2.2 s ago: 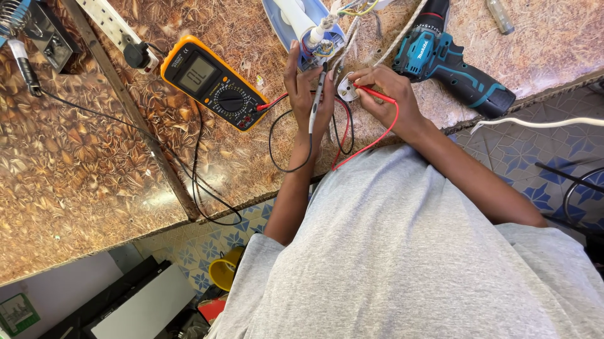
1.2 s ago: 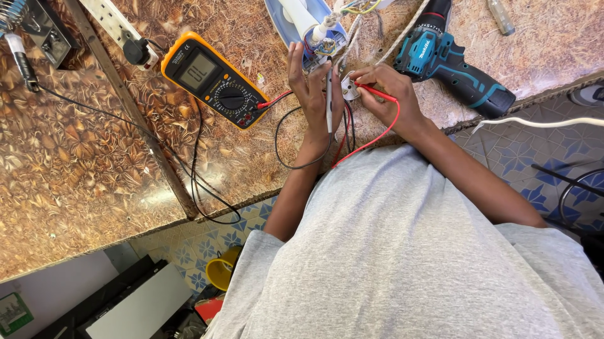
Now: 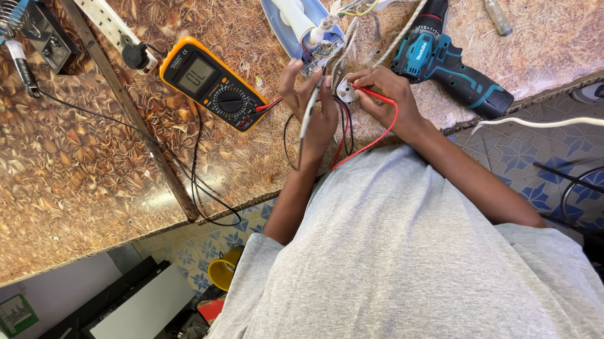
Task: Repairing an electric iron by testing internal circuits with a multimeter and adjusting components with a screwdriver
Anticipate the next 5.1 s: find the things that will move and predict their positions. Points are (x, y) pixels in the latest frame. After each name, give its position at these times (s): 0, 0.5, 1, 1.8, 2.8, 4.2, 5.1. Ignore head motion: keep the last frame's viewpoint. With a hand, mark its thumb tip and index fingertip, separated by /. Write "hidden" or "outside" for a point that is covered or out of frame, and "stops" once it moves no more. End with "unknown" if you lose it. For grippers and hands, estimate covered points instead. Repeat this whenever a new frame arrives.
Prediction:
blue and white electric iron: (304, 28) (305, 23) (306, 27) (298, 34) (329, 87) (314, 80) (316, 76)
grey multimeter probe with black lead: (311, 104) (298, 74) (280, 112) (271, 82) (264, 105) (257, 143) (279, 137)
red multimeter probe: (374, 94) (376, 96) (384, 93) (386, 65) (383, 123) (375, 112) (377, 111)
left hand: (326, 78)/(321, 70) (320, 56)/(322, 50) (290, 89)/(289, 71) (299, 48)/(284, 48) (303, 69)/(282, 82) (285, 125)/(296, 102) (304, 114)/(307, 97)
right hand: (355, 91)/(354, 87) (356, 93)/(359, 90) (363, 85)/(359, 84) (357, 63)/(342, 44) (344, 137)/(346, 79) (337, 119)/(335, 69) (337, 118)/(336, 64)

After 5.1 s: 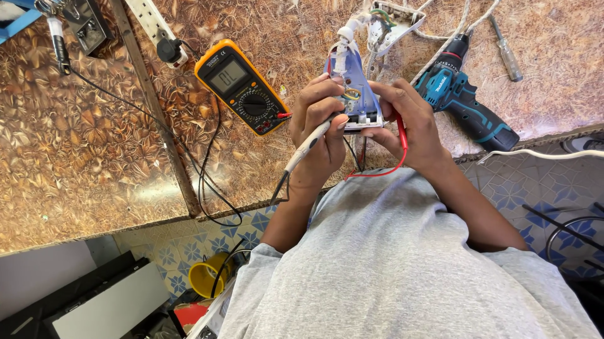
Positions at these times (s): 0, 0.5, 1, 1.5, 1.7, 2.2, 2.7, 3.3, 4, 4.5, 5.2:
blue and white electric iron: (353, 89) (342, 84) (338, 85) (338, 86) (339, 85) (337, 86) (338, 87) (340, 88) (337, 87) (337, 85) (330, 82)
grey multimeter probe with black lead: (312, 139) (290, 135) (290, 136) (289, 137) (290, 136) (288, 138) (292, 139) (295, 140) (291, 139) (297, 137) (294, 130)
red multimeter probe: (401, 129) (405, 121) (402, 127) (404, 110) (402, 106) (401, 103) (400, 104) (406, 103) (403, 104) stops
left hand: (342, 121)/(343, 107) (323, 113)/(328, 101) (316, 111)/(326, 101) (316, 112)/(326, 102) (317, 112)/(327, 103) (314, 112)/(324, 102) (318, 116)/(326, 105) (321, 117)/(329, 105) (317, 115)/(325, 103) (321, 113)/(326, 101) (316, 104)/(321, 95)
right hand: (363, 130)/(368, 82) (418, 122)/(397, 108) (387, 123)/(393, 118) (387, 113)/(384, 111) (385, 111)/(383, 109) (382, 110)/(381, 108) (382, 111)/(380, 108) (386, 113)/(383, 110) stops

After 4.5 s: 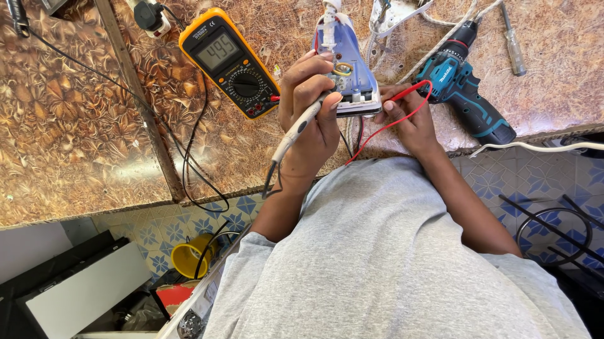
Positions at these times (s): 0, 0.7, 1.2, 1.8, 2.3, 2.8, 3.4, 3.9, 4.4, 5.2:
blue and white electric iron: (347, 68) (340, 64) (341, 58) (334, 51) (334, 55) (333, 58) (331, 56) (335, 59) (342, 65) (343, 64)
grey multimeter probe with black lead: (299, 125) (296, 116) (275, 103) (260, 93) (268, 103) (277, 100) (273, 98) (265, 105) (270, 113) (281, 107)
left hand: (329, 100)/(332, 86) (324, 89)/(328, 79) (314, 81)/(322, 69) (301, 77)/(314, 69) (302, 83)/(313, 74) (307, 82)/(317, 75) (305, 78)/(314, 73) (303, 87)/(314, 76) (305, 95)/(317, 83) (311, 90)/(323, 81)

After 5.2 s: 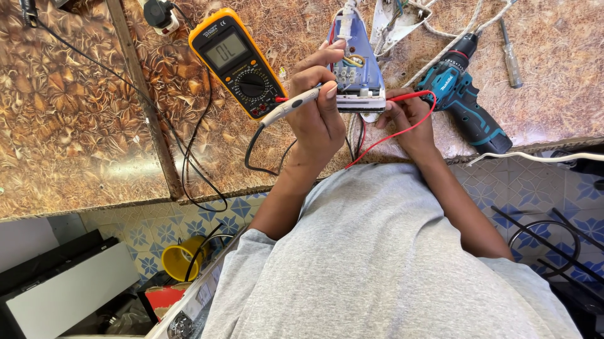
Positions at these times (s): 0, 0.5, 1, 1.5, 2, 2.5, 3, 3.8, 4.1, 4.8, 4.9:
blue and white electric iron: (356, 64) (357, 63) (359, 61) (363, 66) (361, 64) (368, 68) stops
grey multimeter probe with black lead: (293, 104) (298, 100) (287, 102) (290, 105) (295, 98) (316, 102) stops
left hand: (324, 88)/(335, 81) (327, 84)/(337, 77) (320, 84)/(328, 79) (323, 89)/(332, 83) (324, 83)/(334, 78) (339, 85)/(348, 79) (336, 86)/(345, 80) stops
right hand: (386, 102)/(382, 100) (387, 102)/(382, 100) (387, 103)/(382, 100) (388, 101)/(382, 101) (387, 103)/(382, 100) (390, 102)/(387, 101) (378, 116)/(379, 125) stops

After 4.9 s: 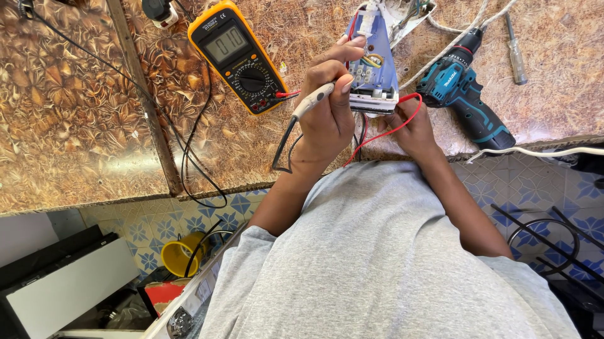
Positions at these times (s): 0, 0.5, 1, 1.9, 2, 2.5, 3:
blue and white electric iron: (373, 62) (369, 65) (371, 65) (380, 92) (377, 87) (366, 41) (378, 22)
grey multimeter probe with black lead: (316, 98) (291, 97) (287, 102) (278, 75) (272, 74) (309, 66) (309, 66)
red multimeter probe: (407, 98) (404, 134) (386, 129) stops
left hand: (340, 81)/(348, 77) (328, 85)/(337, 84) (327, 89)/(334, 87) (300, 95)/(328, 110) (287, 79)/(312, 92) (327, 88)/(312, 74) (364, 84)/(338, 56)
right hand: (381, 110)/(380, 120) (392, 133)/(376, 134) (405, 124)/(386, 119) (367, 138)/(396, 94) (372, 136)/(392, 102) (377, 88)/(379, 59) (395, 77)/(386, 41)

